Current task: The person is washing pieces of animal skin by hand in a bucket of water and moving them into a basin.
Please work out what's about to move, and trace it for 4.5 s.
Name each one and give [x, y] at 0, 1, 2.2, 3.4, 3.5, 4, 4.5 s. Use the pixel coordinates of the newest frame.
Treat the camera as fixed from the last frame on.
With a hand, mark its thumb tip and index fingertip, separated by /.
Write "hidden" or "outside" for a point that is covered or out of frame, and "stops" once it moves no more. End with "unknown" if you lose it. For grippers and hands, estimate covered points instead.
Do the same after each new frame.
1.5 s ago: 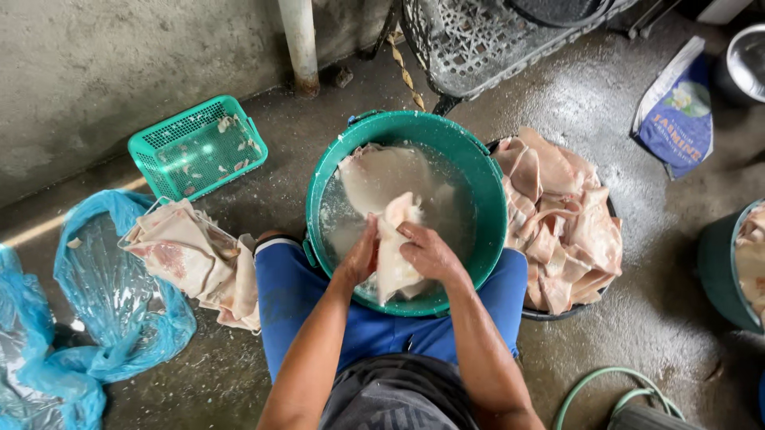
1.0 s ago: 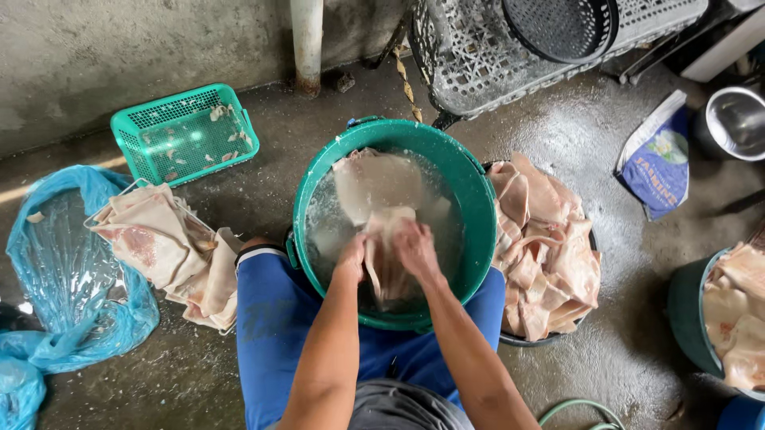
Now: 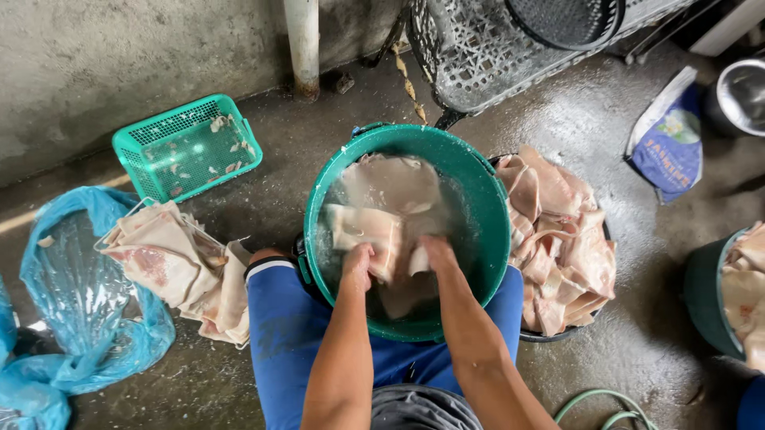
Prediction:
bunch of pale animal skin pieces: [373, 239] [387, 262] [395, 246] [393, 235] [401, 220] [470, 207] [433, 240]
left hand: [372, 247]/[373, 249] [364, 234]/[358, 240] [373, 239]/[373, 243] [388, 236]/[376, 226] [399, 231]/[386, 219] [456, 242]/[439, 232] [422, 264]/[416, 252]
right hand: [414, 233]/[419, 221] [364, 246]/[357, 238] [436, 217]/[439, 202] [411, 248]/[412, 230] [422, 247]/[426, 227] [480, 250]/[490, 228] [449, 266]/[457, 249]

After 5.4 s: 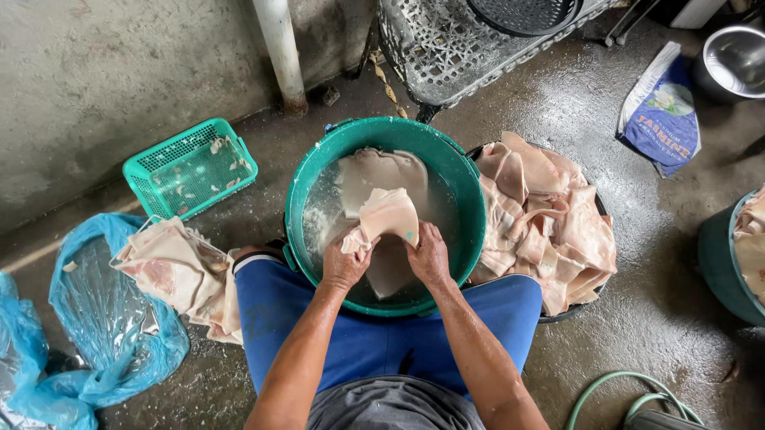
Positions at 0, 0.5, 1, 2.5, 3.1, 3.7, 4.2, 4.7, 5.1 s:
bunch of pale animal skin pieces: [386, 216] [386, 217] [385, 217] [385, 217] [389, 216] [396, 217] [412, 211] [476, 192] [613, 202]
left hand: [377, 240]/[371, 230] [377, 237]/[370, 230] [375, 238]/[372, 228] [376, 238]/[368, 226] [380, 235]/[373, 222] [384, 238]/[375, 221] [397, 232]/[390, 213] [460, 207]/[459, 188] [598, 202]/[585, 197]
right hand: [407, 243]/[412, 223] [405, 242]/[411, 223] [405, 241]/[412, 222] [403, 241]/[411, 223] [404, 241]/[414, 223] [406, 246]/[417, 230] [420, 241]/[433, 226] [469, 228]/[486, 215] [592, 235]/[606, 233]

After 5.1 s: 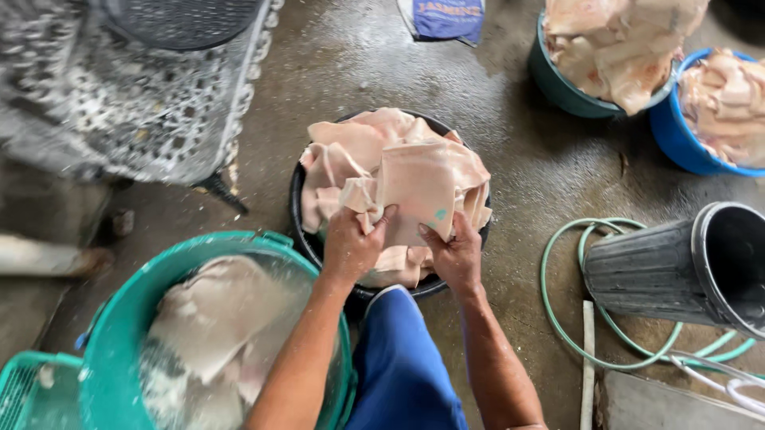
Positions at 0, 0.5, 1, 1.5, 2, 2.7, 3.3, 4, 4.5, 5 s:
bunch of pale animal skin pieces: [412, 191] [428, 200] [420, 192] stops
bunch of pale animal skin pieces: hidden hidden hidden hidden [262, 361] [251, 365] [264, 359] [269, 355] [279, 344] [276, 333]
left hand: [393, 212]/[382, 209] [421, 201]/[406, 212] [415, 214]/[414, 197] [327, 220]/[320, 198] [260, 391]/[235, 378] [196, 400]/[227, 364] [259, 371]/[248, 366] [268, 377]/[267, 375] [268, 355]/[275, 351] [259, 344]/[267, 348]
right hand: [421, 228]/[432, 215] [447, 208]/[460, 196] [416, 219]/[425, 202] [368, 200]/[367, 196] [285, 381]/[285, 360] [270, 354]/[268, 335] [244, 362]/[236, 344] [285, 284]/[292, 278] [252, 291]/[246, 282] [257, 324]/[251, 300]

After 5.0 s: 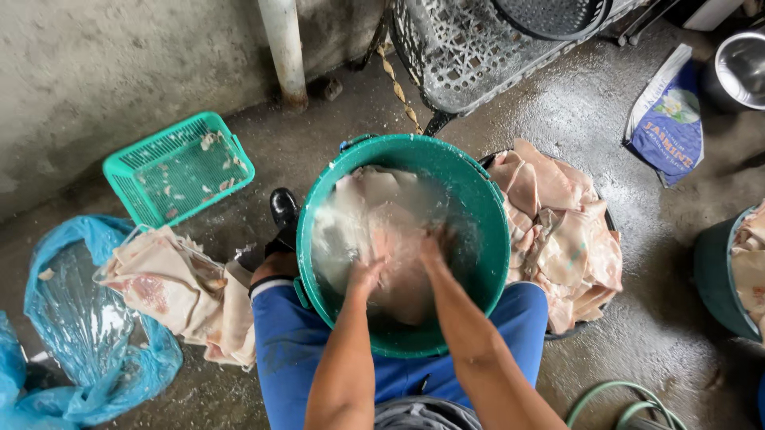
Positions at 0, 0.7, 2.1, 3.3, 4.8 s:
bunch of pale animal skin pieces: [400, 257] [372, 252] [390, 247] [385, 252] [435, 269]
left hand: [385, 254]/[377, 261] [361, 243]/[349, 237] [349, 244]/[359, 247] [377, 253]/[373, 249] [385, 296]/[385, 285]
right hand: [397, 240]/[403, 220] [386, 264]/[380, 243] [374, 275]/[375, 269] [397, 255]/[392, 252] [448, 283]/[453, 266]

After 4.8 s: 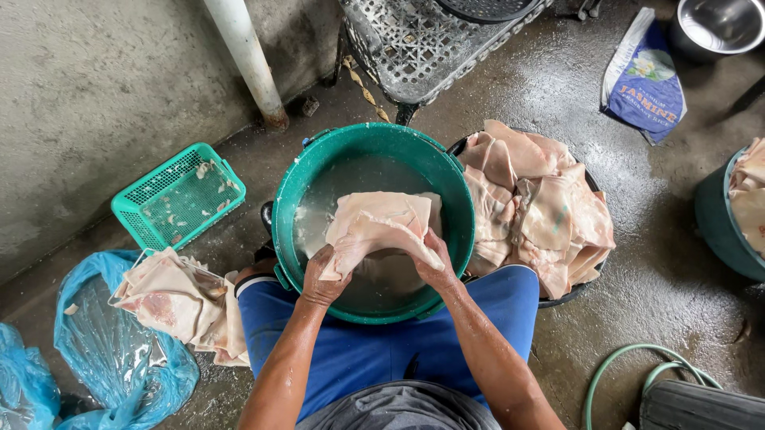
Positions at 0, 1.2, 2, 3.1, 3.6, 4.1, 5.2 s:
bunch of pale animal skin pieces: [380, 227] [399, 219] [543, 250] [568, 270] [582, 255] stops
bunch of folded animal skin pieces: hidden hidden hidden hidden [370, 225] [334, 242] [332, 241]
left hand: [350, 267]/[348, 256] [374, 249]/[378, 231] [539, 232]/[553, 226] [534, 275]/[555, 255] [448, 203]/[449, 177] [350, 258]/[351, 237] [330, 245]/[330, 252]
right hand: [406, 246]/[407, 229] [441, 225]/[425, 219] [569, 281]/[557, 270] [552, 270]/[566, 283] [525, 198]/[530, 187] [400, 256]/[404, 251] [401, 243]/[411, 225]

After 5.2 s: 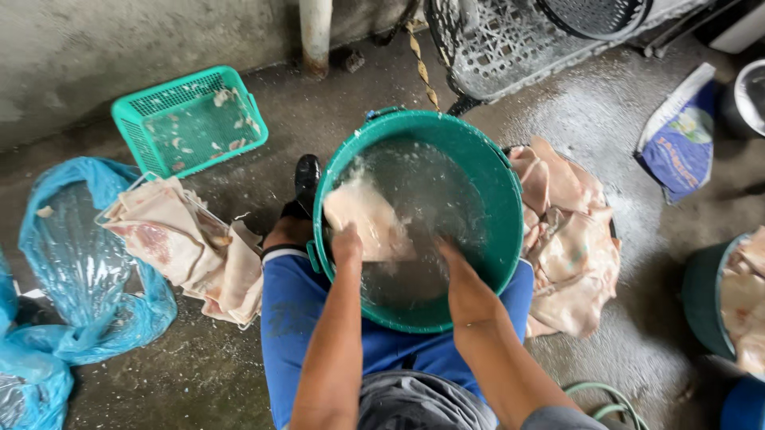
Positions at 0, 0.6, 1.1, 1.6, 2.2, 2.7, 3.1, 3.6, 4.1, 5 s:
bunch of folded animal skin pieces: [365, 221] [371, 224] [414, 206] [385, 213] [398, 212] [385, 226] [379, 223] [482, 213] [454, 262] [459, 262]
left hand: [358, 222]/[353, 227] [347, 227]/[350, 234] [371, 219]/[386, 225] [328, 216]/[350, 213] [373, 231]/[378, 232] [352, 227]/[358, 230] [370, 233]/[367, 232] [442, 234]/[439, 210] [416, 266]/[411, 246] [422, 266]/[416, 248]
right hand: [423, 238]/[438, 223] [429, 239]/[435, 228] [460, 207]/[482, 163] [443, 201]/[443, 197] [421, 204]/[419, 194] [379, 227]/[377, 217] [394, 225]/[396, 222] [478, 231]/[490, 216] [458, 273]/[471, 257] [455, 269]/[473, 253]

